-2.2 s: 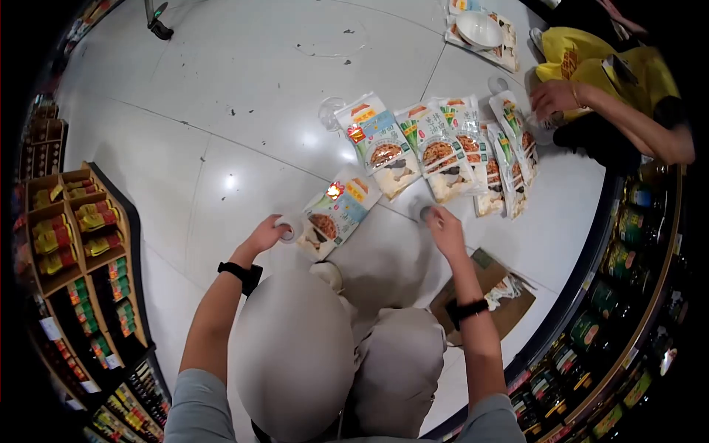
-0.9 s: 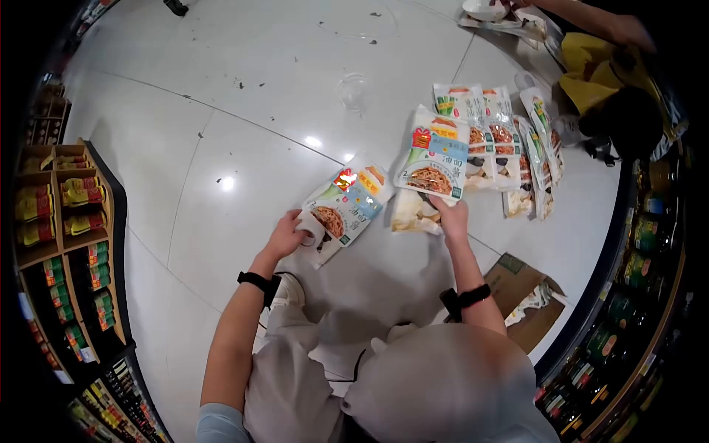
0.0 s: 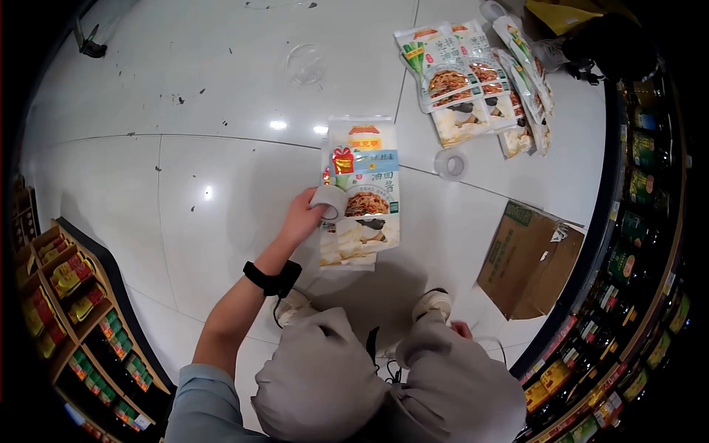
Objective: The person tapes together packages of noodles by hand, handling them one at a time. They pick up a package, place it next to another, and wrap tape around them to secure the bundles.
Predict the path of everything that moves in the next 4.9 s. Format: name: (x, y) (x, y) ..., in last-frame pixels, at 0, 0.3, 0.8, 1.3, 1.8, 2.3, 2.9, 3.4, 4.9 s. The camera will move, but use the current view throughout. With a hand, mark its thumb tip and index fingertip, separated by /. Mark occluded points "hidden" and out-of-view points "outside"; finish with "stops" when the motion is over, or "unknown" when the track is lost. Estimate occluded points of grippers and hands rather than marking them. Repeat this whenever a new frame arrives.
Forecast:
clear tape roll: (329, 203) (315, 201) (352, 224) (344, 219) (322, 204) (306, 213) (336, 215) (291, 203) (348, 216)
noodle package with sauce pouch and gift label: (329, 227) (337, 242) stops
scallion sauce pouch: hidden hidden hidden (538, 247) (542, 246) (525, 254) (366, 174) (396, 160) (389, 184)
left hand: (321, 203)/(328, 190) (313, 200)/(323, 192) (354, 215)/(359, 205) (342, 211)/(351, 204) (312, 207)/(325, 188) (301, 215)/(312, 197) (332, 204)/(344, 178) (288, 185)/(313, 180) (347, 214)/(352, 207)
right hand: (449, 322)/(448, 319) (434, 355)/(430, 357) (512, 271)/(520, 268) (531, 255)/(542, 247) (536, 263)/(538, 262) (579, 250)/(584, 243) (367, 189)/(364, 164) (390, 176)/(393, 168) (369, 249)/(365, 206)

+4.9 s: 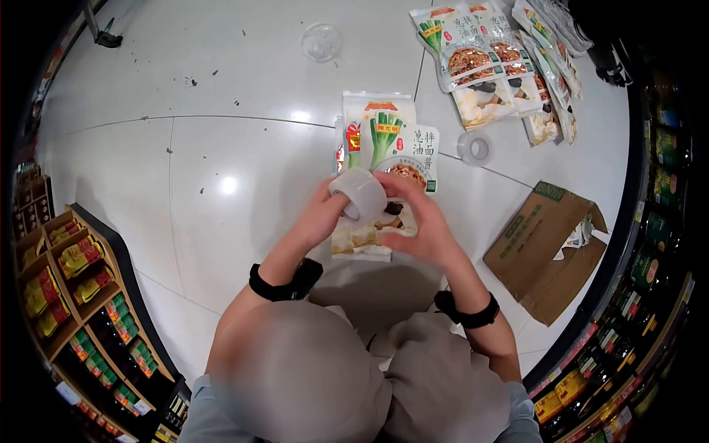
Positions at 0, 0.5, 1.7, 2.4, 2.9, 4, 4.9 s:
clear tape roll: (359, 194) (426, 226) (448, 209) (440, 207) (459, 208) (438, 246) (455, 237)
noodle package with sauce pouch and gift label: (340, 157) (340, 157) (346, 170) stops
white noodle package with blue band: (379, 161) (379, 161) (421, 191) (415, 192) (427, 197) (433, 192) (433, 192)
scallion sauce pouch: (401, 153) (401, 153) (420, 181) (422, 186) (435, 191) (440, 188) (440, 188)
left hand: (358, 191)/(364, 184) (368, 209)/(383, 203) (365, 207)/(375, 188) unknown
right hand: (379, 229)/(376, 177) (425, 220)/(421, 210) (446, 199)/(438, 191) (444, 209)/(444, 191) (463, 210)/(463, 191) (436, 247)/(447, 223) (455, 245)/(465, 217)

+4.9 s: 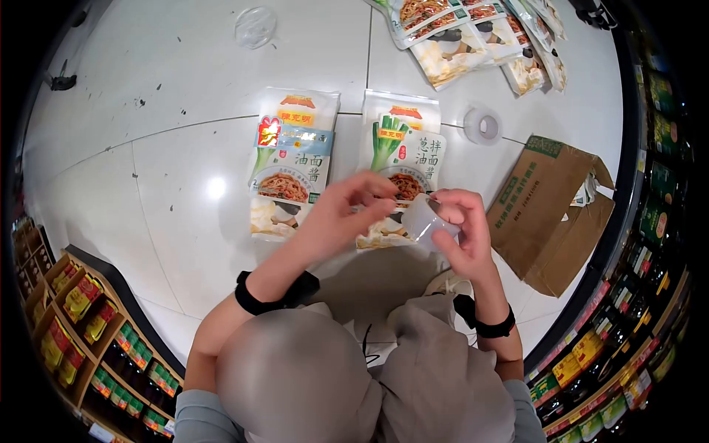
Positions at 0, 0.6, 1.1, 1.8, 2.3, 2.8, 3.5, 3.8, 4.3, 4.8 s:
clear tape roll: (430, 223) (420, 231) (480, 202) hidden hidden (433, 216) (417, 228) (411, 225) (400, 221) (385, 215)
white noodle package with blue band: (399, 167) (399, 167) (399, 167) (399, 167) (407, 171) (393, 183) (375, 206) (380, 222) (383, 218) (330, 174)
scallion sauce pouch: (407, 162) (407, 162) (407, 162) (407, 162) (409, 162) (397, 184) (378, 208) (374, 234) (376, 195) hidden
left hand: (386, 198)/(393, 195) (375, 191)/(375, 197) (262, 174)/(280, 171) (329, 169)/(340, 160) (358, 172)/(366, 159) (350, 179)/(359, 175) (334, 185)/(351, 186) (353, 214)/(375, 219) (355, 206)/(382, 211) (378, 166)/(389, 167)
right hand: (430, 232)/(440, 196) (411, 246)/(432, 205) (478, 195)/(477, 179) (448, 167)/(447, 163) (446, 171)/(446, 166) (425, 193)/(414, 192) (408, 208)/(397, 209) (419, 233)/(406, 229) (406, 186)/(387, 188) (361, 164)/(368, 171)

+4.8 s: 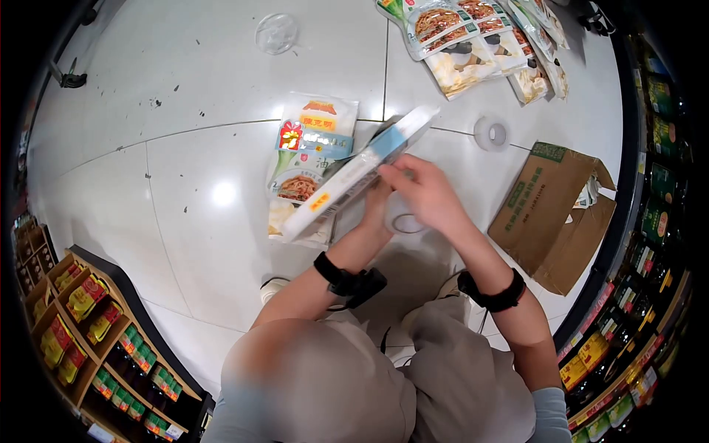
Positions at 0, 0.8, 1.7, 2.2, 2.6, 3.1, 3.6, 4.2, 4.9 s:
clear tape roll: (407, 215) (411, 248) (384, 229) (452, 243) (411, 215) (408, 225) (408, 222) (456, 226) (419, 228)
white noodle package with blue band: (359, 174) (369, 171) (383, 173) (359, 198) (365, 202) (373, 193) (383, 186) (373, 156) (377, 203)
scallion sauce pouch: hidden hidden hidden (386, 198) (373, 196) (376, 189) (384, 174) hidden hidden
left hand: (396, 170)/(406, 171) (372, 178)/(368, 174) (370, 151)/(362, 134) (362, 182)/(371, 181) (367, 204)/(399, 217) (391, 225)/(389, 255) (363, 249)/(349, 199) (357, 172)/(342, 158) (339, 200)/(354, 191)
right hand: (385, 167)/(389, 174) (409, 216)/(404, 221) (388, 203)/(379, 207) (445, 235)/(442, 226) (410, 209)/(405, 195) (407, 207)/(399, 200) (407, 194)/(400, 193) (451, 210)/(445, 215) (411, 210)/(396, 197)

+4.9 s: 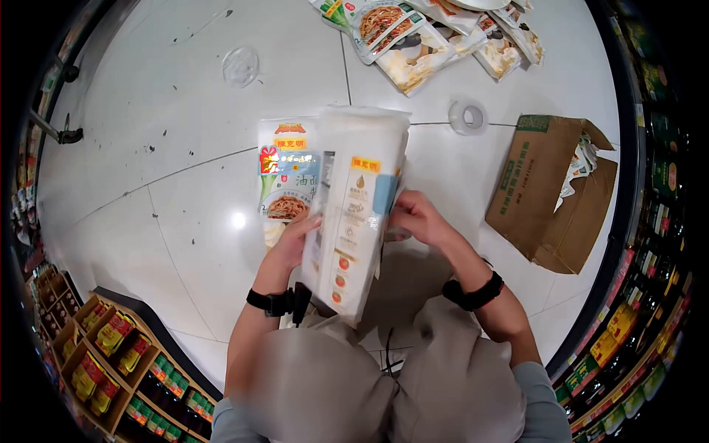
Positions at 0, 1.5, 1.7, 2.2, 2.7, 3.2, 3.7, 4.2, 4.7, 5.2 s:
clear tape roll: (397, 229) (412, 193) (419, 195) (410, 213) (402, 230) (418, 217) (403, 215) (326, 204) (434, 192) (388, 229)
white noodle package with blue band: (352, 210) (332, 203) (333, 210) (386, 230) (364, 205) (360, 212) (368, 198) (316, 200) (316, 196) (361, 229)
scallion sauce pouch: hidden (333, 196) (331, 196) (371, 233) hidden hidden hidden (320, 180) (314, 183) (347, 222)
left hand: (316, 213)/(333, 202) (321, 218)/(308, 203) (316, 217)/(306, 204) (346, 226)/(366, 223) (344, 241)/(334, 219) (335, 236)/(334, 214) (349, 223)/(360, 224) (321, 220)/(302, 201) (295, 208)/(296, 196) (328, 232)/(358, 229)
right hand: (385, 213)/(370, 202) (400, 187)/(401, 187) (410, 190)/(408, 189) (382, 210)/(369, 187) (380, 208)/(382, 208) (408, 208)/(411, 195) (385, 183)/(387, 196) (313, 193)/(338, 191) (421, 187)/(419, 179) (370, 209)/(352, 191)

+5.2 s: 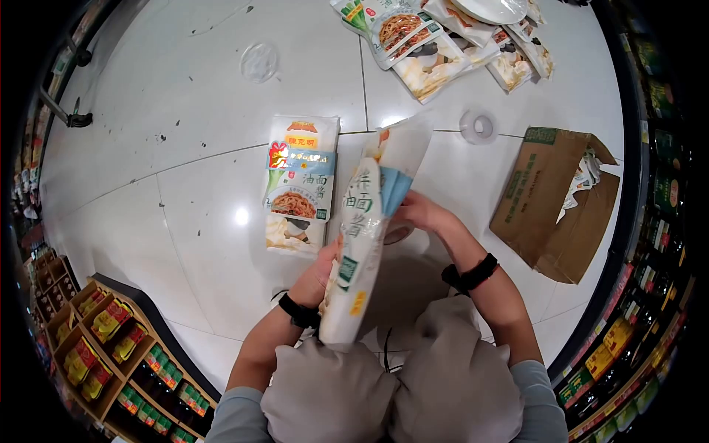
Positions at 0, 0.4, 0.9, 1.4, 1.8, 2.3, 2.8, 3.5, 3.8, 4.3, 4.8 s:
clear tape roll: (398, 230) (414, 225) (432, 223) (407, 229) (425, 220) hidden hidden hidden (421, 170) stops
white noodle package with blue band: (371, 229) (371, 205) (368, 226) (369, 215) (354, 213) (363, 223) (383, 218) (400, 205) (365, 189) (376, 209) (372, 231)
scallion sauce pouch: (358, 221) (363, 217) (368, 212) (374, 207) (356, 201) (350, 230) (378, 217) (397, 243) (369, 178) (378, 201) (369, 226)
left hand: (338, 230)/(367, 229) (353, 239)/(344, 208) (341, 234)/(355, 224) (368, 244)/(353, 216) (341, 222)/(339, 209) (325, 235)/(351, 213) (343, 241)/(365, 207) (352, 265)/(357, 188) (359, 208)/(351, 175) (352, 200)/(361, 195) (353, 204)/(357, 197)
right hand: (381, 209)/(364, 191) (392, 209)/(391, 202) (422, 219)/(416, 198) (378, 211)/(392, 221) (416, 215)/(411, 214) (382, 196)/(374, 188) (372, 210)/(367, 193) (401, 205)/(399, 188) (420, 186)/(428, 155) (399, 183)/(388, 183) (388, 202)/(382, 194)

